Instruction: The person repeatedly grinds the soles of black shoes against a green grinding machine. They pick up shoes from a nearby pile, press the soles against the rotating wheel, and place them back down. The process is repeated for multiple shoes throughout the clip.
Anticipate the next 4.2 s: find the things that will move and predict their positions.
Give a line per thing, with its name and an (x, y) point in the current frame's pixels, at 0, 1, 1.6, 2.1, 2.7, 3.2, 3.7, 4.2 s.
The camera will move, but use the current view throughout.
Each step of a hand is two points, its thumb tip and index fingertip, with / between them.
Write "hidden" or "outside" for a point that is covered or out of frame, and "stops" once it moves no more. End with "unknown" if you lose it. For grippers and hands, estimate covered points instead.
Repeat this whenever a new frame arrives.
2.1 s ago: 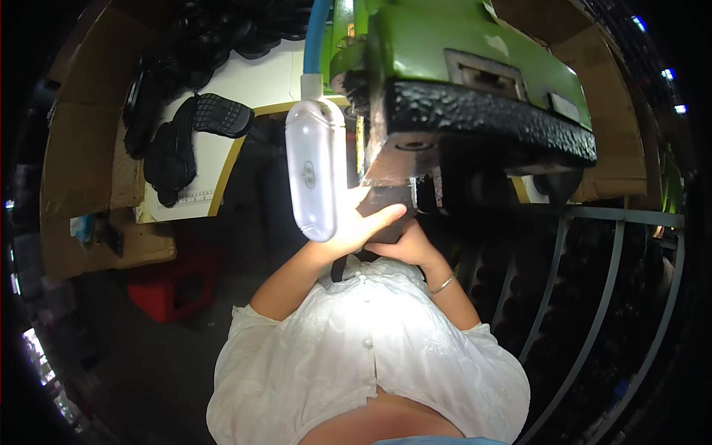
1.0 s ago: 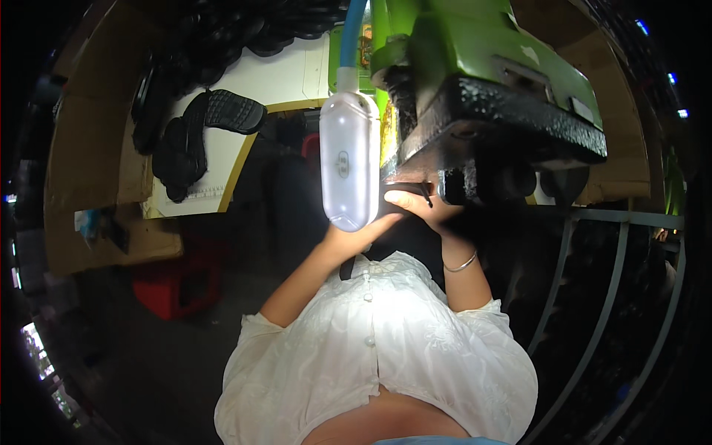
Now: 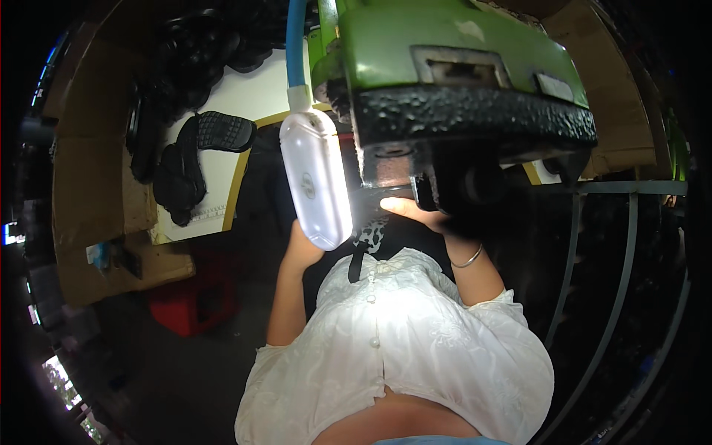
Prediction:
black shoe sole: (221, 131) (228, 173) (397, 216) (412, 222) (381, 205) (384, 202) (404, 198) (368, 203)
left hand: (343, 227)/(336, 203) (233, 175)/(217, 161) (400, 227)/(395, 202) (392, 210)/(388, 203) (331, 200)/(318, 179) (402, 214)/(396, 198) (389, 210)/(376, 187) (326, 222)/(314, 195)
right hand: (390, 205)/(394, 174) (500, 155)/(513, 144) (382, 238)/(381, 212) (424, 250)/(422, 233) (428, 207)/(431, 172) (391, 199)/(395, 175) (468, 202)/(470, 185) (398, 203)/(403, 165)

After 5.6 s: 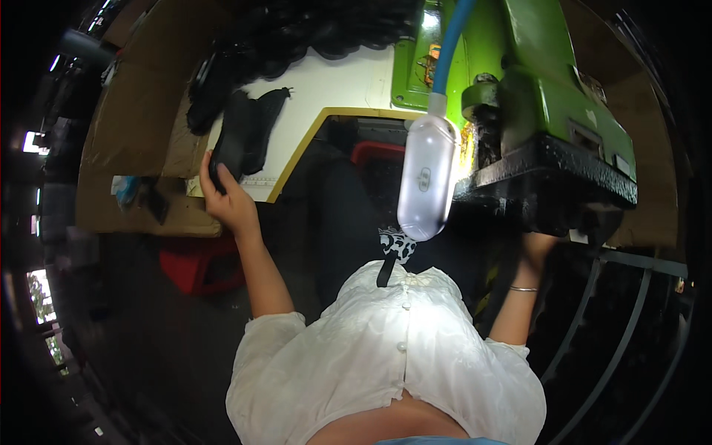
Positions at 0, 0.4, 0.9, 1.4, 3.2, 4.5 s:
black shoe sole: (231, 142) (432, 235) (442, 233) (442, 221) (440, 230) hidden
black shoe sole: (254, 139) (254, 139) (254, 139) (254, 139) (254, 139) (433, 224)
left hand: (222, 166)/(208, 152) (434, 247)/(435, 210) (438, 228)/(436, 213) (399, 217)/(393, 192) (421, 274)/(416, 255) (407, 230)/(410, 193)
right hand: (529, 204)/(535, 196) (436, 229)/(438, 216) (434, 266)/(435, 251) (474, 243)/(477, 219) (450, 227)/(463, 199) (451, 223)/(453, 211)

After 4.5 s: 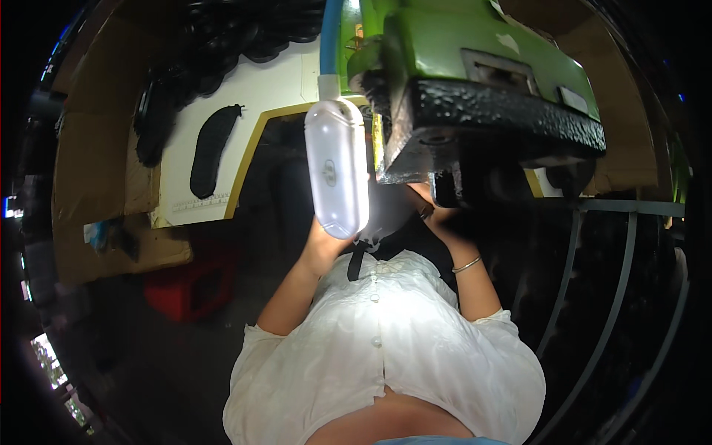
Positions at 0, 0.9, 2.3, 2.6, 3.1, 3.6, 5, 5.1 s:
black shoe sole: (387, 209) (416, 202) (395, 199) (373, 199) (604, 172) hidden hidden hidden
black shoe sole: (211, 150) (211, 150) (211, 150) (211, 150) (211, 150) (262, 174) (388, 201) (382, 201)
left hand: (356, 222)/(358, 182) (400, 203)/(388, 179) (355, 214)/(346, 189) (341, 221)/(338, 200) (253, 164)/(236, 150) (262, 205)/(239, 183) (343, 208)/(338, 183) (331, 214)/(326, 191)
right hand: (412, 204)/(412, 191) (484, 195)/(489, 162) (446, 202)/(447, 175) (396, 202)/(408, 168) (587, 171)/(596, 168) (509, 164)/(519, 149) (441, 217)/(441, 191) (421, 214)/(424, 185)

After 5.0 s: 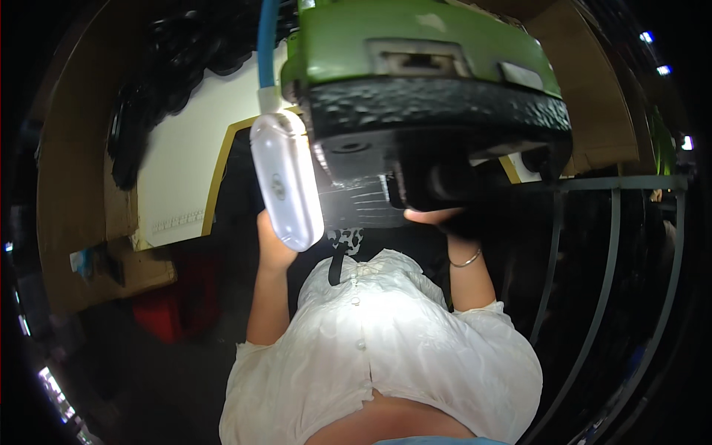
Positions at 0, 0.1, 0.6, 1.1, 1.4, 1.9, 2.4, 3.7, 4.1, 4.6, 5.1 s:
black shoe sole: (354, 205) (349, 205) (361, 200) (373, 202) (334, 205) (422, 204) (522, 104) hidden hidden hidden hidden
black shoe sole: hidden hidden hidden hidden hidden hidden hidden (203, 169) (383, 197) (389, 194) (355, 199)
black shoe sole: hidden hidden hidden hidden hidden hidden hidden (177, 173) (200, 190) stops
left hand: (314, 215)/(306, 190) (304, 222)/(297, 200) (379, 205)/(374, 185) (336, 202)/(327, 186) (290, 217)/(283, 198) (380, 249)/(374, 231) (324, 204)/(317, 189) (209, 205)/(202, 191) (406, 209)/(393, 198) (365, 203)/(356, 186) (317, 221)/(310, 206)
right hand: (412, 214)/(411, 188) (391, 214)/(392, 183) (377, 211)/(375, 164) (426, 189)/(429, 163) (358, 206)/(368, 170) (407, 193)/(416, 158) (510, 106)/(520, 99) (431, 175)/(431, 163) (358, 235)/(356, 220) (435, 218)/(432, 194) (383, 194)/(384, 161)

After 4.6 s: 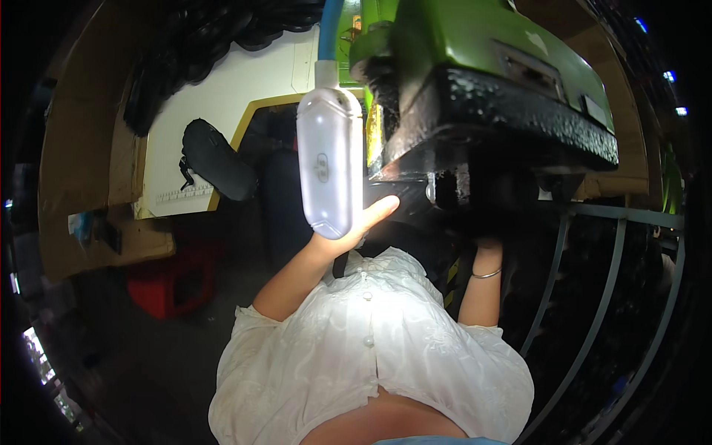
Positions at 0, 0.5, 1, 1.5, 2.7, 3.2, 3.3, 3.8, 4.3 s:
black shoe sole: (409, 200) (376, 199) (390, 205) (389, 198) (578, 168) hidden hidden hidden hidden
black shoe sole: (219, 160) (219, 160) (219, 160) (219, 160) (234, 189) hidden hidden hidden hidden
left hand: (386, 205)/(379, 186) (333, 212)/(328, 196) (401, 208)/(395, 179) (338, 199)/(328, 180) (240, 184)/(223, 166) (207, 175)/(189, 171) (201, 184)/(184, 179) (202, 180)/(191, 169) (204, 179)/(190, 169)
right hand: (449, 232)/(450, 208) (406, 201)/(414, 168) (397, 223)/(395, 201) (437, 196)/(442, 169) (565, 178)/(574, 175) (537, 184)/(550, 183) (506, 177)/(516, 173) (330, 190)/(318, 187) (220, 185)/(210, 164)

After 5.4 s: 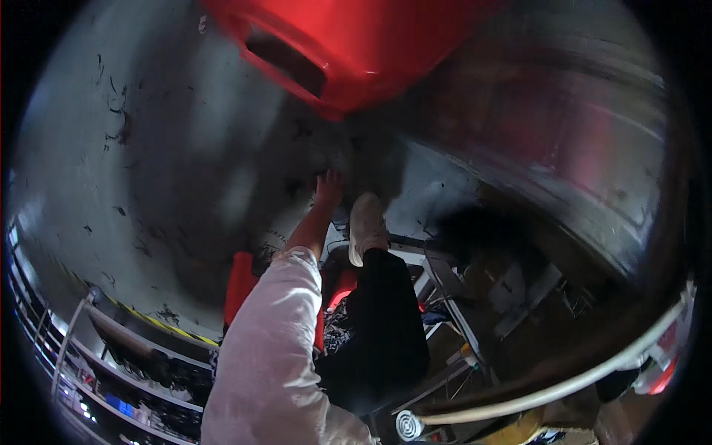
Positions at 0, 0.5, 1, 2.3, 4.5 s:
black shoe sole: hidden hidden (353, 405) outside outside
left hand: (339, 186)/(341, 174) (330, 235)/(324, 231) (321, 387)/(337, 379) outside outside

